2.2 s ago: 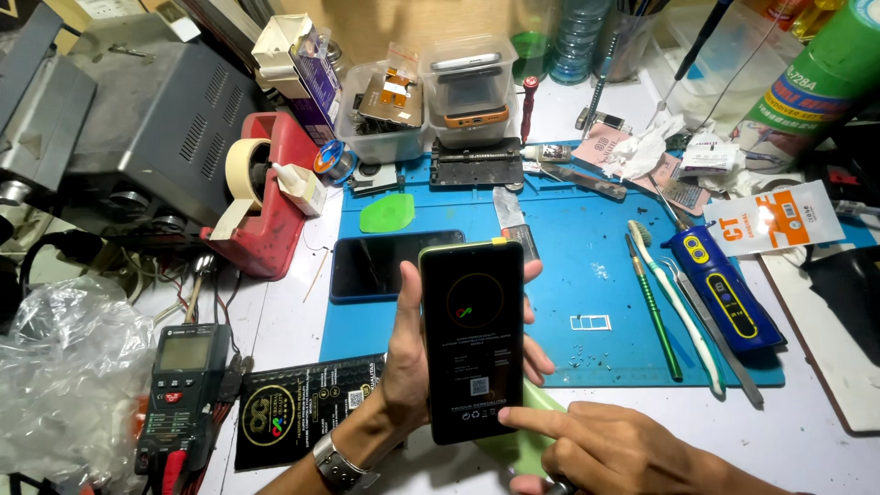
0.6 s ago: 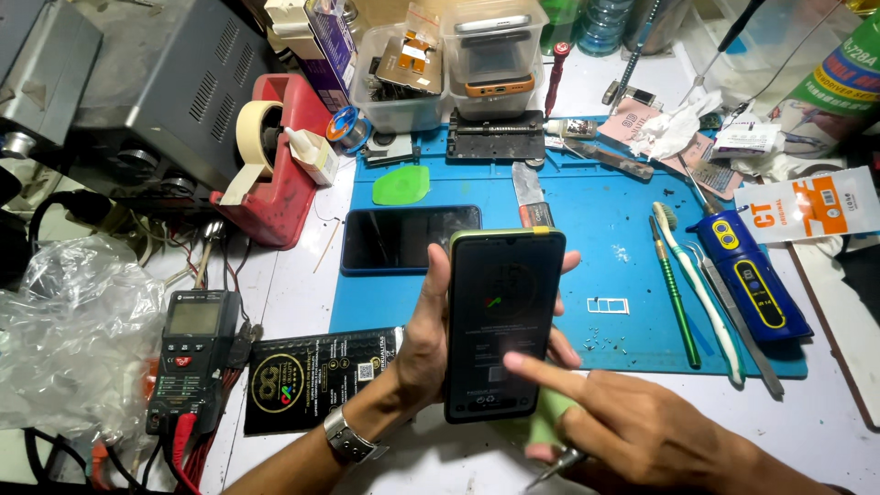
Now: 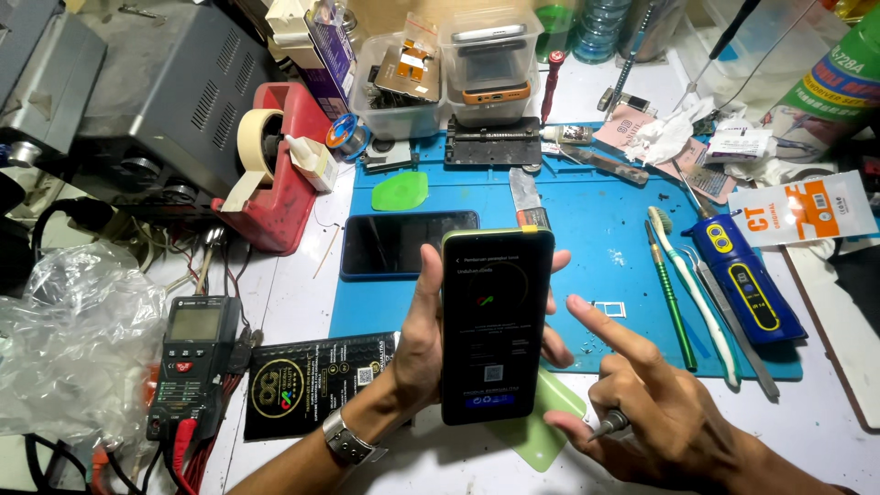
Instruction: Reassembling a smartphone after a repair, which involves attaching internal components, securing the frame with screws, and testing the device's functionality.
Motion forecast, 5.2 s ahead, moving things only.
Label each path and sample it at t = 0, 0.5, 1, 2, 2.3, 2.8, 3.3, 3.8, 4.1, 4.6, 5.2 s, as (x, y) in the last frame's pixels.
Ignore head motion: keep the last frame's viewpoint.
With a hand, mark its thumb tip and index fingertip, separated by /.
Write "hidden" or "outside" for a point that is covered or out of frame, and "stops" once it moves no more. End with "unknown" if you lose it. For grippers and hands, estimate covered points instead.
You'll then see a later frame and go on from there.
light green smartphone without back cover: (495, 327) (492, 326) (486, 316) (486, 317) (488, 317) (495, 324) (517, 349) (516, 344) (518, 346) (522, 353) (503, 333)
silver precision screwdriver: (609, 424) (602, 472) hidden hidden hidden hidden (623, 408) (616, 458) (610, 462) (613, 478) (589, 486)
left hand: (420, 249)/(561, 256) (418, 247)/(558, 252) (411, 241)/(548, 237) (410, 242)/(551, 237) (411, 242)/(551, 239) (423, 245)/(561, 251) (471, 270)/(582, 336) (464, 263)/(594, 290) (470, 270)/(596, 296) (479, 274)/(575, 326) (436, 251)/(574, 269)
right hand: (555, 420)/(610, 408) (556, 447)/(615, 442) (537, 489)/(601, 480) (530, 480)/(599, 470) (543, 490)/(601, 477) (539, 484)/(609, 475) (560, 415)/(628, 402) (568, 442)/(622, 429) (562, 447)/(616, 435) (559, 471)/(625, 454) (544, 487)/(613, 465)

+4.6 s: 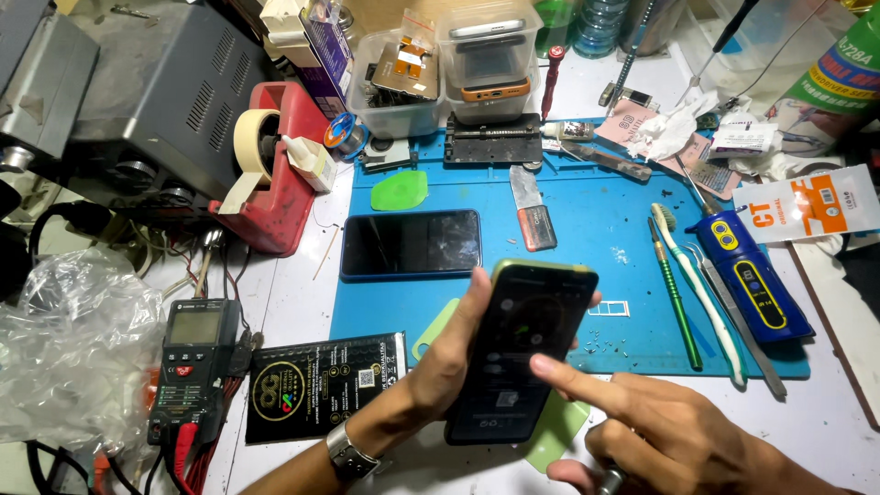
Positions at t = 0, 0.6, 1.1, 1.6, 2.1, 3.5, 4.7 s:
light green smartphone without back cover: (520, 353) (500, 333) (501, 332) (497, 330) (494, 327) (478, 310) (503, 311)
silver precision screwdriver: (612, 480) (587, 488) (601, 488) (589, 494) hidden (700, 322) (670, 274)
left hand: (475, 274)/(574, 325) (431, 251)/(572, 268) (431, 251)/(571, 265) (425, 249)/(567, 260) (420, 246)/(565, 254) (411, 230)/(525, 282) (466, 248)/(529, 254)
right hand: (557, 473)/(624, 455) (542, 489)/(612, 466) (553, 486)/(623, 466) (542, 484)/(616, 469) (574, 494)/(615, 483) (667, 324)/(675, 351) (655, 293)/(649, 277)

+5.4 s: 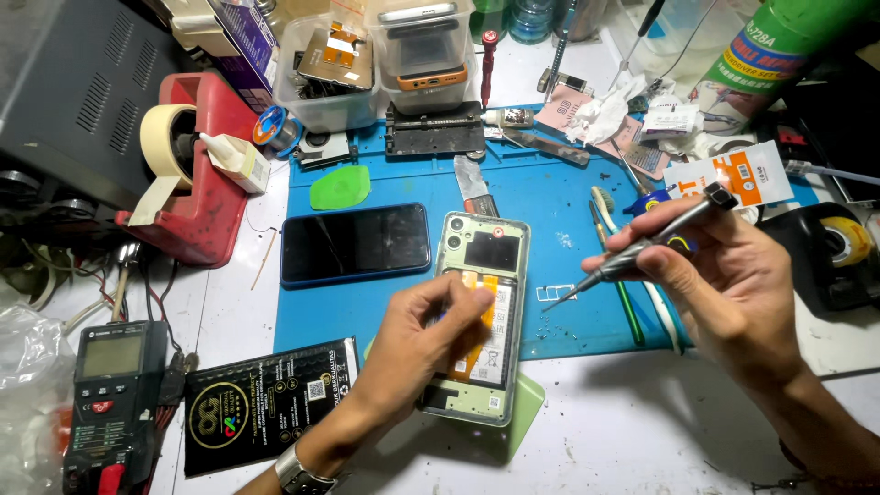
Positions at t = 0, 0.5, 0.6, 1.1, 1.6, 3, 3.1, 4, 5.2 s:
light green smartphone without back cover: (476, 319) (487, 332) (486, 331) (481, 329) (479, 329) (461, 275) (463, 275) (466, 278) (469, 297)
silver precision screwdriver: (646, 245) (621, 263) (624, 266) (624, 287) (626, 280) (599, 345) (596, 343) (576, 329) (637, 247)
left hand: (487, 294)/(463, 333) (524, 341)/(522, 337) (519, 338)/(517, 335) (511, 324)/(508, 326) (508, 322)/(502, 326) (489, 318)/(431, 228) (487, 319)/(413, 232) (497, 339)/(443, 233) (494, 305)/(510, 288)
right hand: (647, 258)/(641, 235) (620, 278)/(614, 259) (620, 280)/(616, 262) (617, 298)/(619, 285) (620, 291)/(616, 277) (580, 349)/(634, 350) (580, 348)/(650, 364) (609, 332)/(642, 321) (654, 243)/(732, 229)

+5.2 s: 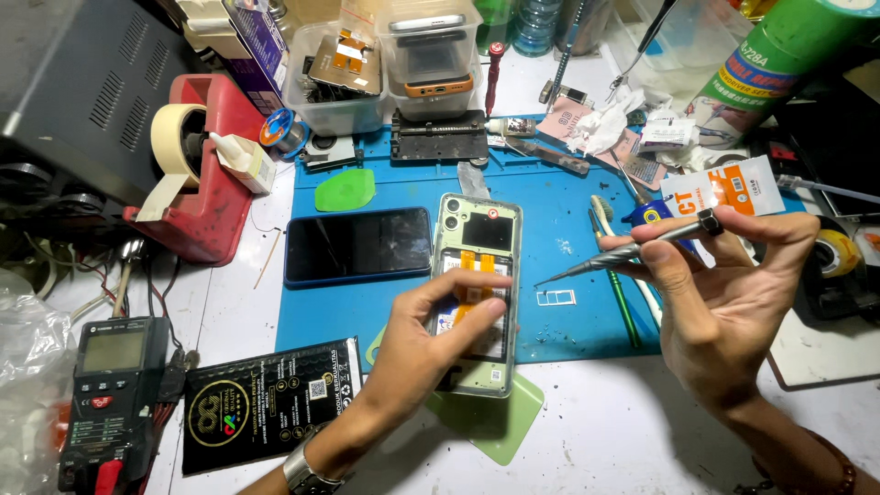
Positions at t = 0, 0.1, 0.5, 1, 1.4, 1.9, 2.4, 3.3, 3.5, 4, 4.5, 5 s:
light green smartphone without back cover: (473, 296) (479, 300) (483, 301) (490, 303) (489, 303) (492, 307) (478, 295) (463, 289) (459, 288) (459, 283) (481, 295) (502, 312)
silver precision screwdriver: (637, 249) (636, 251) (619, 276) (626, 317) (627, 319) (623, 322) (588, 373) (560, 360) (556, 371) (550, 368) (577, 356) (648, 347)
left hand: (498, 303)/(514, 288) (511, 319)/(520, 301) (516, 325)/(520, 320) (521, 335)/(515, 334) (521, 336)/(512, 334) (527, 345)/(522, 339) (495, 304)/(488, 323) (485, 299)/(481, 319) (483, 297)/(478, 316) (480, 295)/(476, 313) (499, 310)/(495, 324) (502, 314)/(516, 333)
right hand: (653, 245)/(728, 232) (653, 245)/(727, 227) (643, 271)/(711, 250) (641, 326)/(733, 327) (647, 319)/(738, 324) (634, 320)/(735, 315) (605, 381)/(608, 376) (566, 406)/(624, 361) (548, 408)/(626, 389) (547, 378)/(586, 382) (601, 362)/(589, 346) (667, 349)/(650, 346)

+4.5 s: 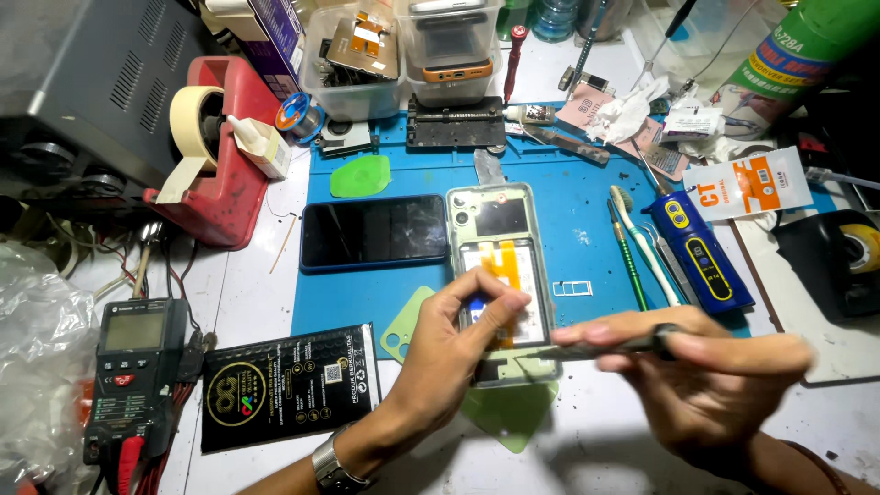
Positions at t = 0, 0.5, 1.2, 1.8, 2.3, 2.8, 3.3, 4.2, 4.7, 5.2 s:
light green smartphone without back cover: (502, 285) (523, 302) (524, 302) (513, 284) (516, 284) (517, 288) (516, 288) (518, 278) (516, 276) (494, 291)
silver precision screwdriver: (600, 348) (672, 341) (664, 341) (605, 387) (608, 380) (587, 390) (589, 381) hidden hidden hidden
left hand: (521, 300)/(515, 313) (524, 304)/(537, 324) (511, 280)/(473, 209) (515, 308)/(508, 247) (520, 309)/(512, 244) (520, 313)/(511, 254) (518, 312)/(504, 248) (515, 308)/(484, 242) (510, 305)/(494, 241) (473, 268)/(484, 253)
right hand: (625, 355)/(612, 339) (693, 344)/(674, 341) (673, 357)/(640, 321) (616, 406)/(587, 381) (642, 386)/(577, 369) (583, 410)/(657, 403) (591, 404)/(653, 394) unknown

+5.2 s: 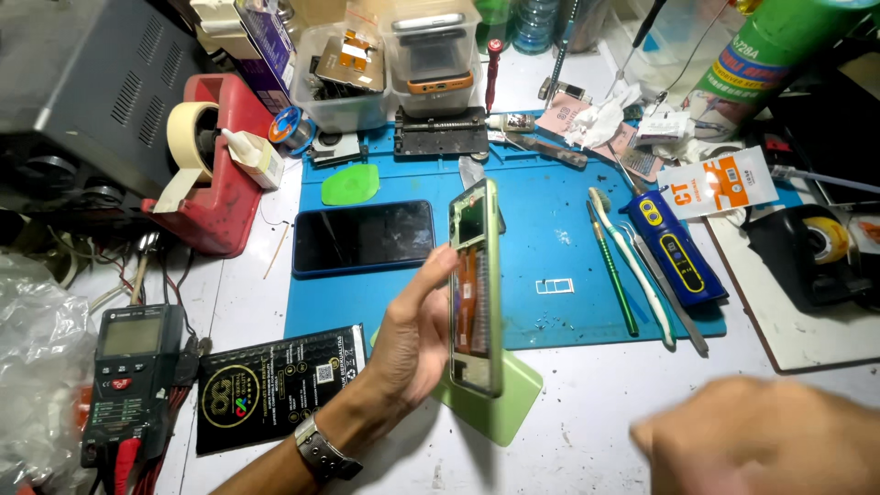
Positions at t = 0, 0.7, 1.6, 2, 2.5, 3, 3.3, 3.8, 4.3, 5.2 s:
light green smartphone without back cover: (476, 287) (444, 281) (466, 280) (463, 277) (476, 284) stops
silver precision screwdriver: hidden hidden (555, 317) (551, 341) (559, 333) (571, 345) (554, 368) (552, 363) (582, 350) (577, 371)
left hand: (453, 265)/(468, 253) (391, 221)/(486, 263) (409, 236)/(505, 251) (403, 236)/(496, 240) (416, 241)/(511, 245) (420, 246)/(510, 249) (419, 248)/(515, 252) (422, 248)/(511, 246) (414, 242)/(510, 250) (416, 243)/(511, 250)
right hand: (709, 479)/(629, 341) (545, 347)/(499, 315) (553, 328)/(527, 255) (548, 330)/(515, 285) (563, 319)/(522, 277) (587, 324)/(518, 295) (549, 336)/(501, 325) (550, 331)/(498, 316) (585, 320)/(533, 296) (595, 320)/(527, 314)

